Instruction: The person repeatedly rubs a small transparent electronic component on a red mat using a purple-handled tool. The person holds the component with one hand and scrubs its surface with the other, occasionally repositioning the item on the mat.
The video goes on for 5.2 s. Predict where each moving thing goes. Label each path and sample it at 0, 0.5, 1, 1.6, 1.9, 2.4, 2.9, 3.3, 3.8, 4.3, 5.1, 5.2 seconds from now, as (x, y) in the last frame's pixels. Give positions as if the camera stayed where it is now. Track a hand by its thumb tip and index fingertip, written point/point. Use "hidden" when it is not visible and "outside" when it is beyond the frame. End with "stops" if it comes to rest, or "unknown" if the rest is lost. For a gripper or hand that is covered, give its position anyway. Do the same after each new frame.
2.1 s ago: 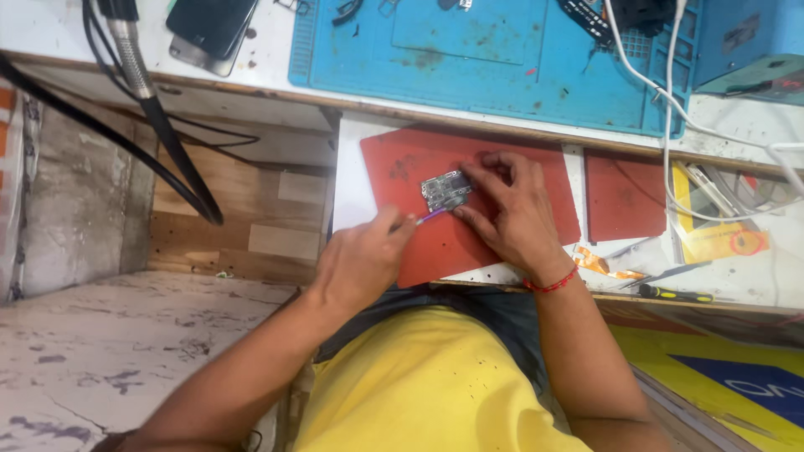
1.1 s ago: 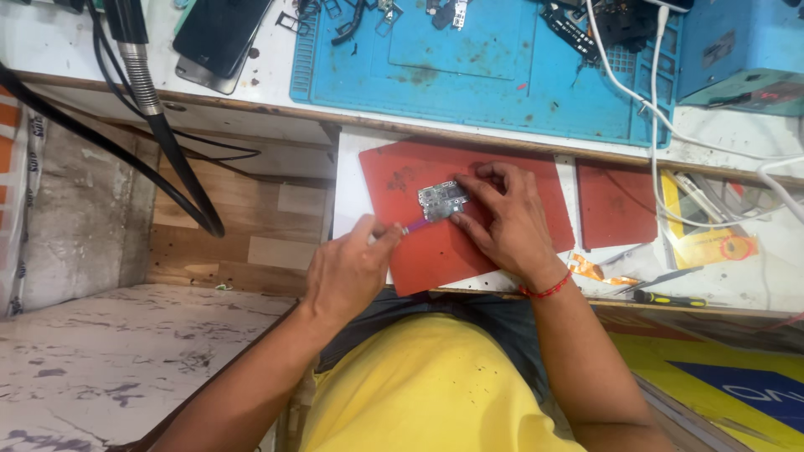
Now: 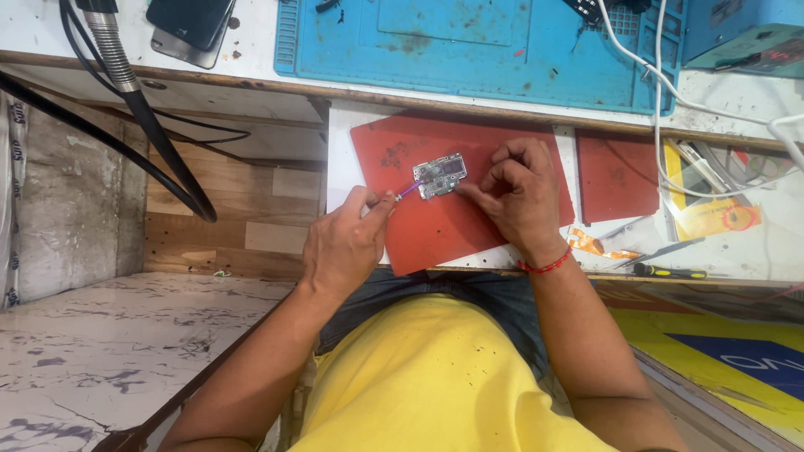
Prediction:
purple toothbrush: (397, 198) (397, 198) (397, 198) (397, 199) (398, 198) (398, 198) (399, 201) (415, 214) (405, 208) (398, 192) (423, 220) (431, 218)
left hand: (387, 211)/(393, 198) (389, 211)/(393, 198) (389, 210)/(393, 199) (389, 211)/(393, 198) (391, 211)/(393, 198) (392, 211)/(394, 198) (394, 215)/(396, 202) (398, 219)/(406, 211) (398, 218)/(404, 210) (393, 208)/(394, 194) (394, 195)/(404, 176) (398, 191)/(400, 173)
right hand: (463, 190)/(492, 189) (467, 184)/(496, 189) (472, 181)/(500, 192) (470, 180)/(496, 186) (469, 183)/(495, 189) (468, 182)/(495, 187) (479, 176)/(501, 182) (457, 196)/(462, 149) (461, 194)/(464, 152) (465, 188)/(480, 148) (436, 246)/(444, 237) (446, 247)/(458, 239)

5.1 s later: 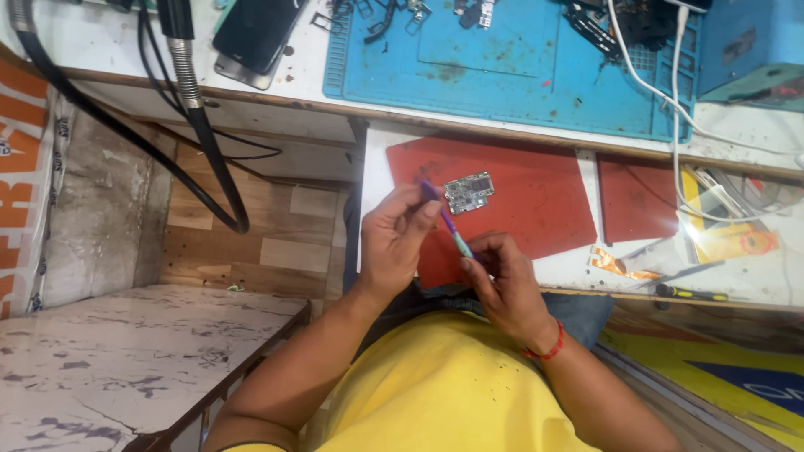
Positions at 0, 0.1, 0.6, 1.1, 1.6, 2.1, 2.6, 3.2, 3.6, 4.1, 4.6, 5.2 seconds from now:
purple toothbrush: (455, 235) (462, 234) (464, 248) (476, 230) (494, 229) (486, 228) (504, 201) (485, 227) (489, 217) (487, 217) (481, 230) (503, 201)
left hand: (431, 210)/(440, 193) (434, 206)/(435, 190) (433, 203)/(441, 204) (461, 227)/(446, 187) (464, 218)/(443, 182) (461, 223)/(441, 190) (466, 226)/(438, 191) (459, 220)/(439, 190) (458, 223)/(441, 178) (459, 220)/(445, 186) (460, 221)/(443, 184) (463, 226)/(441, 203)
right hand: (465, 261)/(473, 253) (474, 262)/(485, 255) (484, 268)/(460, 256) (503, 265)/(480, 223) (516, 260)/(489, 216) (504, 253)/(484, 214) (525, 237)/(507, 197) (510, 251)/(486, 216) (515, 249)/(483, 211) (511, 249)/(487, 207) (514, 258)/(476, 212) (524, 242)/(503, 195)

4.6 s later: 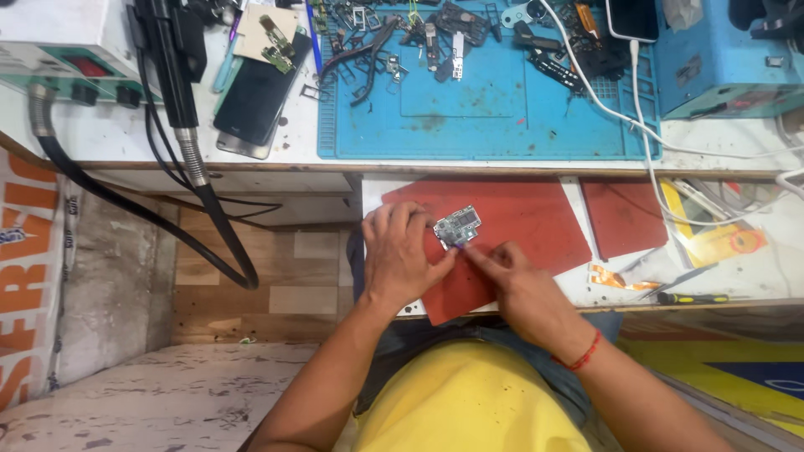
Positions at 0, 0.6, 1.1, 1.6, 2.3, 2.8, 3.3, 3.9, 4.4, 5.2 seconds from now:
purple toothbrush: (472, 254) (489, 224) (496, 228) (485, 245) (484, 241) (480, 236) (462, 246) (476, 214) (475, 240) (472, 240)
small phone circuit board: (457, 227) (456, 226) (452, 224) (449, 233) (450, 227) (444, 227) (447, 221) (439, 217) (442, 219) (421, 240)
left hand: (452, 248)/(430, 216) (455, 252)/(431, 234) (452, 250)/(428, 216) (448, 257)/(429, 221) (444, 257)/(422, 222) (440, 253)/(419, 222) (439, 248)/(421, 215) (438, 246)/(420, 218) (435, 245)/(419, 216) (435, 254)/(413, 219)
right hand: (508, 277)/(466, 237) (515, 260)/(488, 218) (512, 263)/(490, 221) (511, 278)/(483, 234) (506, 276)/(480, 234) (501, 272)/(467, 236) (484, 262)/(454, 230) (499, 246)/(473, 212) (493, 260)/(466, 221) (493, 267)/(467, 231)

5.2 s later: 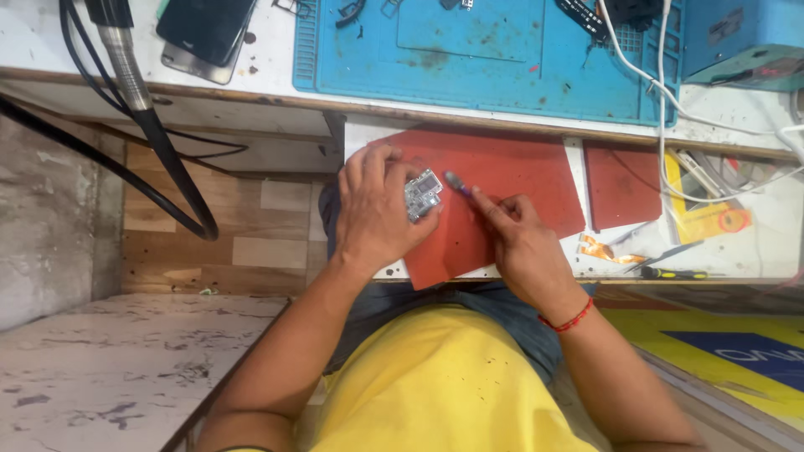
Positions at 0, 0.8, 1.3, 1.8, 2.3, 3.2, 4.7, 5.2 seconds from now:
purple toothbrush: (479, 200) (501, 189) (480, 214) (492, 199) (505, 180) (494, 189) (471, 217) (505, 200)
small phone circuit board: (422, 195) (458, 180) (469, 179) (467, 176) (464, 177) (464, 176) (463, 179) (474, 180)
left hand: (436, 211)/(415, 169) (465, 203)/(451, 163) (454, 206)/(440, 167) (452, 204)/(437, 165) (450, 208)/(437, 174) (450, 212)/(437, 181) (448, 211)/(438, 174) (457, 214)/(448, 176)
right hand: (498, 231)/(475, 189) (520, 224)/(498, 183) (512, 241)/(475, 195) (513, 224)/(483, 179) (514, 206)/(503, 170) (513, 225)/(487, 182) (501, 246)/(470, 206) (514, 231)/(501, 189)

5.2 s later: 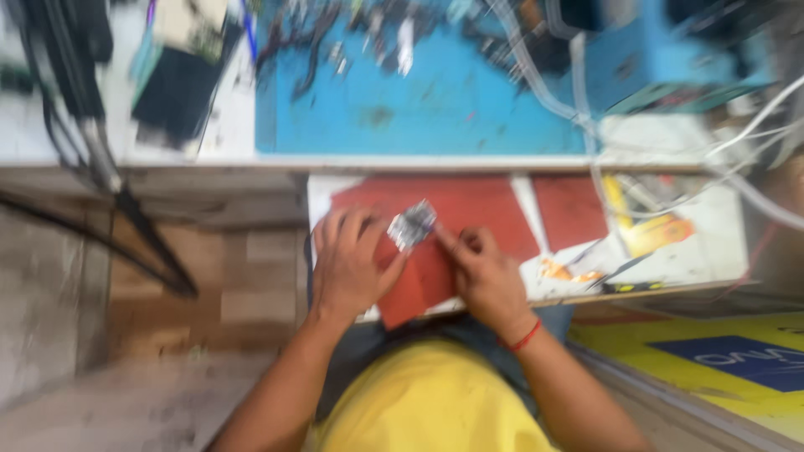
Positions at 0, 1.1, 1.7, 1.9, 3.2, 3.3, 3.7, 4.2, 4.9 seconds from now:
purple toothbrush: (446, 237) (443, 283) (452, 229) (438, 253) (428, 265) (425, 252) (426, 266) stops
left hand: (403, 257)/(388, 224) (400, 263)/(385, 232) (402, 261)/(384, 230) (404, 260)/(384, 228) (405, 264)/(388, 234) (405, 264)/(388, 234) (405, 265)/(389, 234) (405, 261)/(399, 238) (392, 252)/(390, 241)
right hand: (460, 264)/(439, 229) (471, 302)/(429, 277) (477, 246)/(466, 221) (463, 279)/(436, 245) (447, 285)/(418, 252) (450, 283)/(419, 249) (456, 282)/(424, 243) (438, 276)/(418, 250) (440, 274)/(424, 254)

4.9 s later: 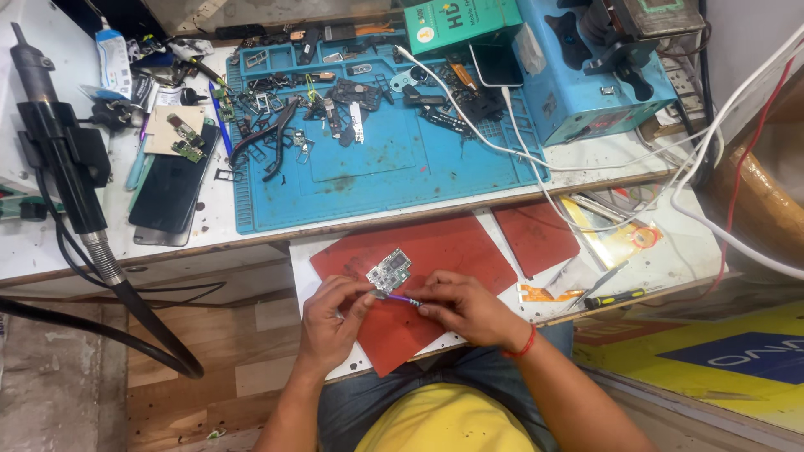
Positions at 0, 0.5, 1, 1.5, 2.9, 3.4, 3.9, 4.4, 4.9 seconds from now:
purple toothbrush: (412, 301) (405, 300) (406, 297) (408, 290) (400, 284) (398, 287) (421, 286) (420, 291) (412, 293)
left hand: (374, 297)/(371, 286) (387, 298)/(374, 297) (389, 294)/(373, 300) (372, 285)/(370, 281) (376, 288)/(367, 275) (372, 291)/(367, 279) (394, 294)/(374, 264) stops
right hand: (424, 311)/(406, 294) (429, 310)/(406, 295) (432, 310)/(394, 294) (432, 305)/(400, 288) (431, 295)/(400, 281) (429, 297)/(396, 283) (439, 303)/(410, 273) (445, 302)/(412, 269) (448, 304)/(411, 268)

